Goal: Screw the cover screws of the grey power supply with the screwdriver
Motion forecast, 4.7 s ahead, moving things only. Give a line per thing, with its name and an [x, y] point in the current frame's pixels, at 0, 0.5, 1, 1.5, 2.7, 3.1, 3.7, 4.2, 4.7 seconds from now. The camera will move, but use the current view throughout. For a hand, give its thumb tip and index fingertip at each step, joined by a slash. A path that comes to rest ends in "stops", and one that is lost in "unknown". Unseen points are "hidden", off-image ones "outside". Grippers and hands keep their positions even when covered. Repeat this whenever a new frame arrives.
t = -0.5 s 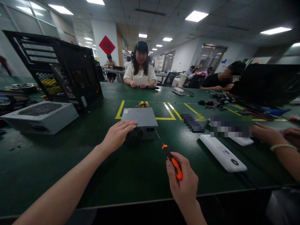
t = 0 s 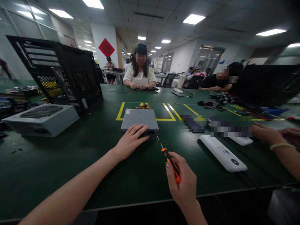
orange and black screwdriver: [169, 161] [165, 159] [167, 158] [168, 157] [164, 158] [166, 157] [170, 155] stops
left hand: [141, 139]/[149, 137] [139, 137]/[149, 135] [143, 140]/[149, 137] [141, 133]/[145, 123] [145, 140]/[151, 134] [145, 140]/[149, 132] [144, 140]/[151, 133] [145, 140]/[155, 131] [146, 139]/[155, 131]
right hand: [167, 165]/[168, 155] [160, 163]/[162, 152] [166, 161]/[166, 152] [166, 161]/[167, 151] [165, 161]/[164, 153] [166, 161]/[166, 153] [168, 158]/[169, 152] stops

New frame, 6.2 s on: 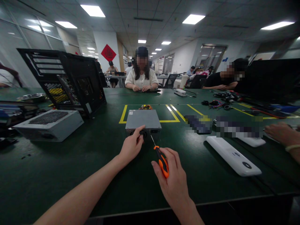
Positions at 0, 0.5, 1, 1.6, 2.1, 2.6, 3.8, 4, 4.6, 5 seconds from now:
orange and black screwdriver: [161, 158] [154, 160] [160, 158] [159, 160] [160, 158] [159, 158] [161, 160] stops
right hand: [157, 162]/[158, 150] [160, 171]/[146, 159] [160, 163]/[156, 158] [156, 163]/[153, 160] [156, 162]/[156, 153] [159, 162]/[156, 152] [158, 163]/[156, 154] [161, 166]/[155, 157] stops

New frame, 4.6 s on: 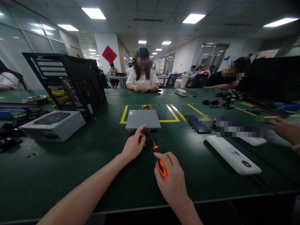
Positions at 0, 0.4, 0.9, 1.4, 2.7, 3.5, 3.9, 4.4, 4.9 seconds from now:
left hand: [144, 138]/[146, 126] [144, 138]/[145, 126] [144, 138]/[145, 126] [145, 138]/[146, 126] [144, 139]/[144, 125] [150, 132]/[154, 135] [137, 131]/[139, 129] [149, 132]/[154, 135] [150, 133]/[153, 134]
right hand: [160, 164]/[155, 155] [160, 164]/[155, 156] [160, 163]/[155, 155] [156, 162]/[155, 153] [160, 160]/[159, 149] [158, 157]/[155, 149] [160, 160]/[156, 151] [160, 162]/[156, 154] [151, 167]/[149, 157]

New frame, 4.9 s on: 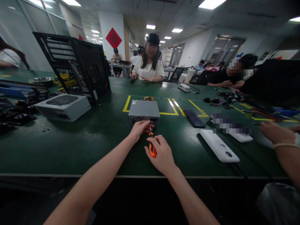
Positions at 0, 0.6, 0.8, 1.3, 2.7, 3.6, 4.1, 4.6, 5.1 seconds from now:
left hand: [150, 121]/[153, 123] [150, 121]/[153, 123] [149, 121]/[153, 123] [149, 121]/[153, 123] [150, 121]/[153, 123] [150, 122]/[153, 125] [145, 119]/[148, 115] stops
right hand: [149, 147]/[148, 139] [152, 144]/[154, 136] [151, 145]/[150, 138] [152, 144]/[152, 136] [155, 145]/[152, 138] [152, 146]/[152, 139] [153, 145]/[152, 137] [153, 145]/[151, 137] [152, 146]/[149, 142]

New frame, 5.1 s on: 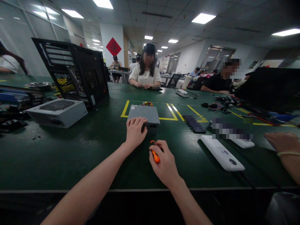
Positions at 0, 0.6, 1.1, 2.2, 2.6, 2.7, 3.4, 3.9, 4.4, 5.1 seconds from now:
right hand: [152, 155]/[149, 150] [154, 153]/[150, 147] [155, 153]/[151, 148] [157, 152]/[155, 146] [156, 152]/[152, 146] [156, 152]/[153, 146] [155, 158]/[147, 152] [158, 151]/[159, 145] [156, 150]/[151, 146] [153, 154]/[149, 150]

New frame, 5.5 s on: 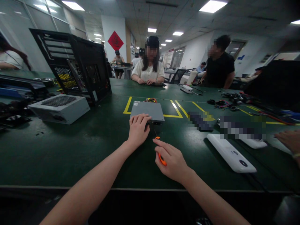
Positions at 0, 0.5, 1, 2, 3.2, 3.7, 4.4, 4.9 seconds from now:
orange and black screwdriver: [159, 148] [158, 153] [160, 149] [158, 148] [159, 144] [161, 140] [163, 140] [163, 138]
right hand: [158, 154]/[153, 151] [156, 160]/[154, 160] [158, 154]/[155, 155] [156, 155]/[154, 152] [159, 153]/[156, 150] [162, 150]/[156, 147] [161, 148]/[157, 146] [163, 147]/[159, 144]

